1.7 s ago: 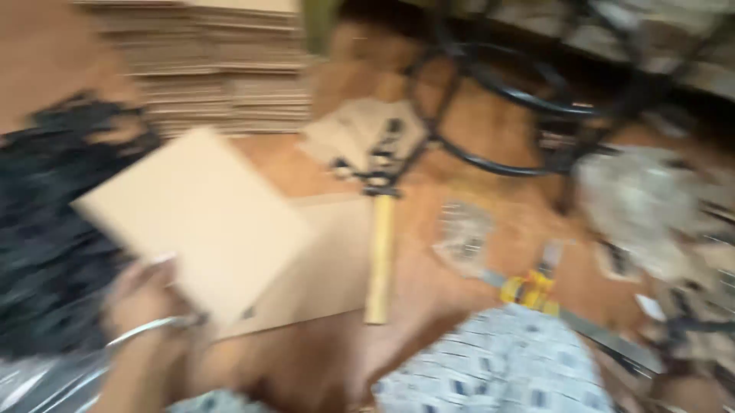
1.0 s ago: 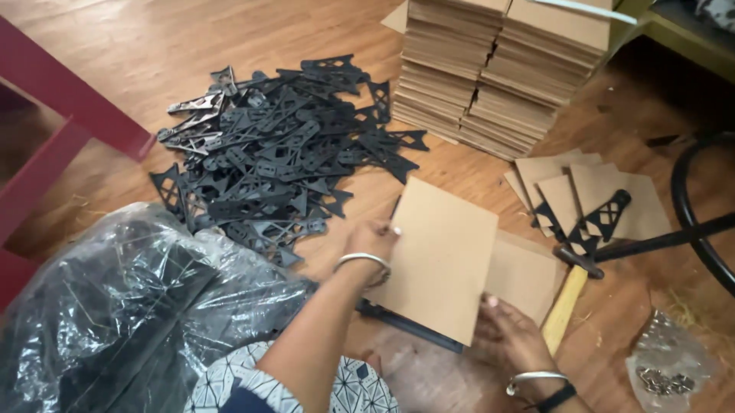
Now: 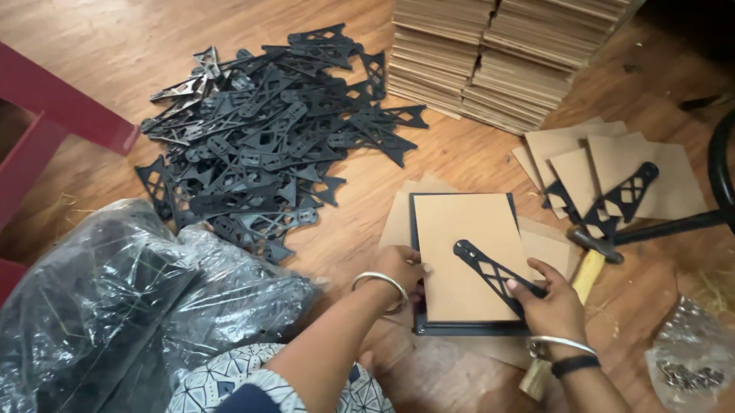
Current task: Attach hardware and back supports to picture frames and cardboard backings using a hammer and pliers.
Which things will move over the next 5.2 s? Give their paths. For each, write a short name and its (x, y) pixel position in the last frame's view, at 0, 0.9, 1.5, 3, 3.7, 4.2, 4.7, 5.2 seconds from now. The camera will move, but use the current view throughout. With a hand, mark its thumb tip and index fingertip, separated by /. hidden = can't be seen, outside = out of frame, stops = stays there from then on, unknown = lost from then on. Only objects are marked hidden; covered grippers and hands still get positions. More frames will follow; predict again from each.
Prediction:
cardboard backing with attached black stand: (469, 257) (473, 265) (468, 293) (481, 294) (459, 252) (470, 250) (501, 248) (525, 267)
dark picture frame: (469, 265) (478, 268) (474, 296) (491, 291) (467, 252) (478, 250) (515, 240) (532, 253)
left hand: (426, 268)/(426, 267) (424, 274)/(411, 238) (428, 289)/(407, 236) (432, 261)/(425, 259) (396, 215)/(381, 208) (433, 250)/(403, 242) (460, 250)/(453, 269) (459, 312)/(461, 324)
right hand: (506, 286)/(524, 265) (509, 308)/(504, 291) (496, 289)/(529, 281) (547, 265)/(524, 256) (508, 310)/(492, 270) (510, 289)/(500, 271) (572, 302)/(573, 257) (556, 320)/(586, 256)

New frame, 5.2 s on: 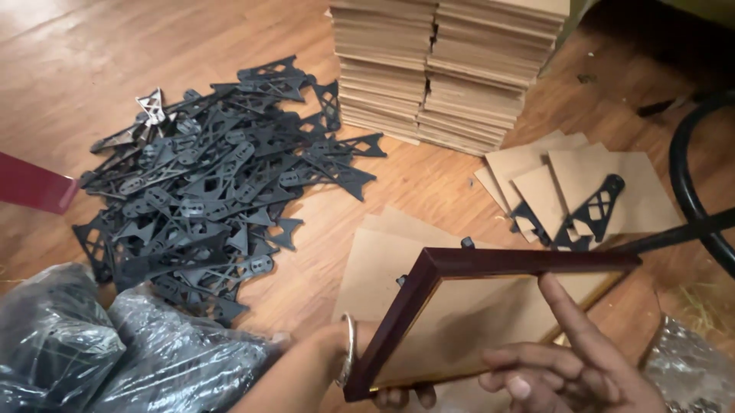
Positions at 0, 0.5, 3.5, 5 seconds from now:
cardboard backing with attached black stand: (482, 321) (486, 321) (572, 171) (572, 171)
dark picture frame: (482, 315) (493, 317) outside hidden
left hand: (423, 370)/(429, 380) (419, 322)/(417, 331) outside outside
right hand: (523, 378)/(548, 298) (512, 371)/(528, 298) outside unknown

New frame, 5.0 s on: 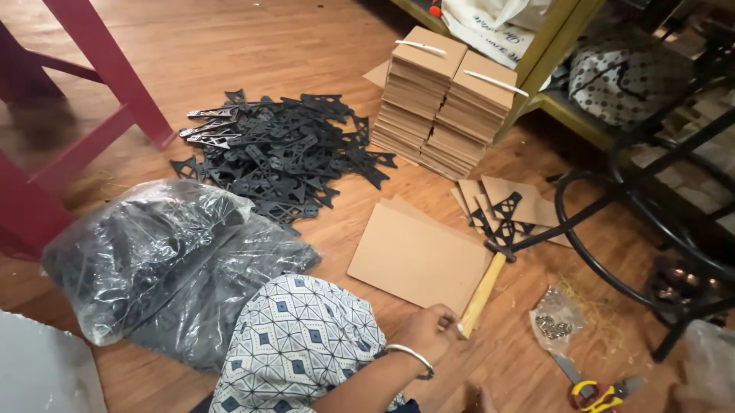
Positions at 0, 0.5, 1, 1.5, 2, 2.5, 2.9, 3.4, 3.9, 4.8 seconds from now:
plain cardboard backing: (485, 78) (485, 78) (485, 78) (467, 80) (429, 236) (411, 244) (414, 243) (405, 257) (408, 250) (419, 248)
left hand: (458, 329)/(453, 325) (333, 222)/(332, 224) (353, 203)/(353, 208) (353, 205)/(351, 207) (348, 202)/(340, 207) (328, 205)/(298, 199) (354, 213)/(348, 211) (407, 279)/(393, 271) (432, 278)/(439, 277) (409, 273)/(406, 236)

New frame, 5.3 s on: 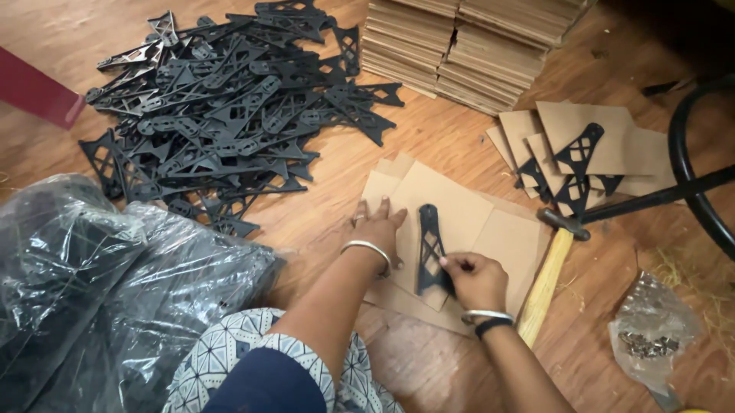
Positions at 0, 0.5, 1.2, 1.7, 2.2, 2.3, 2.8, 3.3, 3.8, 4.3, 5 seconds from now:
left hand: (399, 271)/(404, 208) (392, 251)/(401, 209) (424, 269)/(411, 211) (423, 273)/(411, 211) (423, 274)/(412, 210) (422, 274)/(411, 210) (422, 272)/(411, 210) (424, 274)/(411, 210) (428, 259)/(414, 210) stops
right hand: (444, 259)/(450, 259) (440, 263)/(446, 263) (448, 273)/(449, 267) stops

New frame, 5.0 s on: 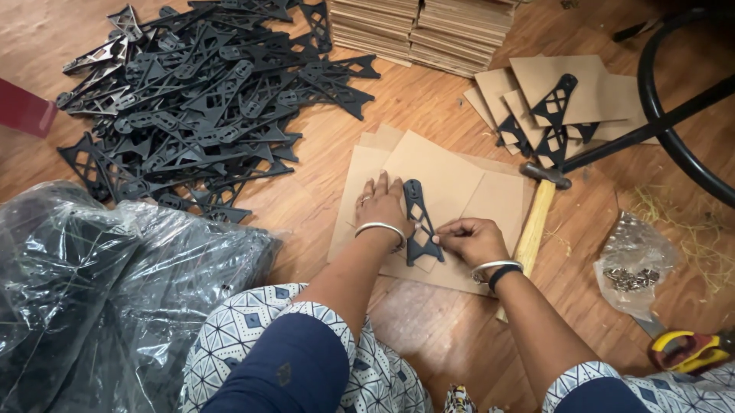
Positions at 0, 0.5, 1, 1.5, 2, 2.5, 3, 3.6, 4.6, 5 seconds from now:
wooden-handled hammer: (532, 232) (532, 232) (532, 232) (532, 232) (532, 232) (532, 232) (532, 232) (532, 232) (532, 232) (568, 249)
small metal rivet: hidden hidden hidden hidden hidden (427, 182) (415, 177) (414, 176) (410, 182) (410, 182)
left hand: (415, 227)/(397, 177) (418, 228)/(397, 175) (417, 229)/(389, 172) (421, 227)/(385, 170) (409, 224)/(384, 166) (407, 212)/(382, 164) (406, 211)/(382, 165) (407, 215)/(382, 164) (407, 220)/(380, 165) (403, 218)/(365, 170)
right hand: (438, 240)/(438, 234) (439, 239)/(439, 233) (618, 254)/(623, 253) (618, 275)/(636, 275) (633, 254)/(629, 257) (435, 180)/(430, 178) (422, 175)/(417, 175) (417, 175)/(415, 176) (474, 181)/(491, 177) (544, 269)/(554, 272)

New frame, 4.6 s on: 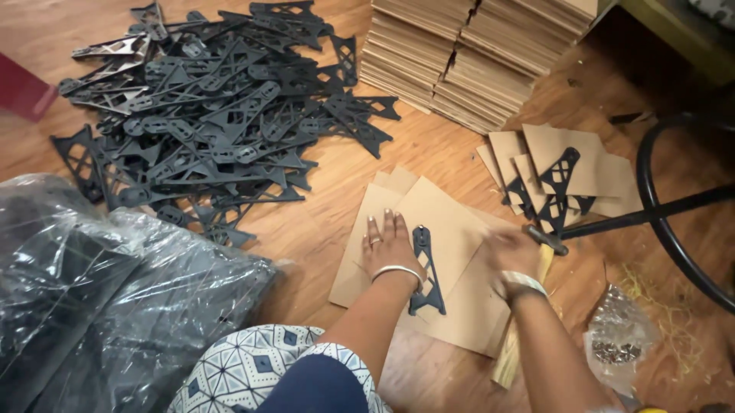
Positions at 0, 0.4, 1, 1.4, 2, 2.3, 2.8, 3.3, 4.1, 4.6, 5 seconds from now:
wooden-handled hammer: (528, 301) (568, 321) (486, 260) (513, 258) (474, 268) (499, 270) (463, 265) (479, 282) stops
left hand: (416, 270)/(394, 211) (413, 268)/(380, 214) (418, 276)/(380, 215) (420, 280)/(380, 217) (414, 284)/(380, 221) (418, 282)/(382, 219) (421, 280)/(378, 216) (429, 280)/(375, 234) (426, 262)/(375, 212) (398, 258)/(376, 208) (396, 248)/(377, 210)
right hand: (483, 240)/(499, 238) (543, 338)/(551, 341) (482, 321)/(501, 285) (495, 319)/(523, 289) (482, 316)/(498, 287) (492, 327)/(512, 300) (465, 309)/(472, 287) (621, 358)/(622, 354) (673, 319)/(677, 317) (446, 241)/(445, 245) (427, 229)/(428, 236)

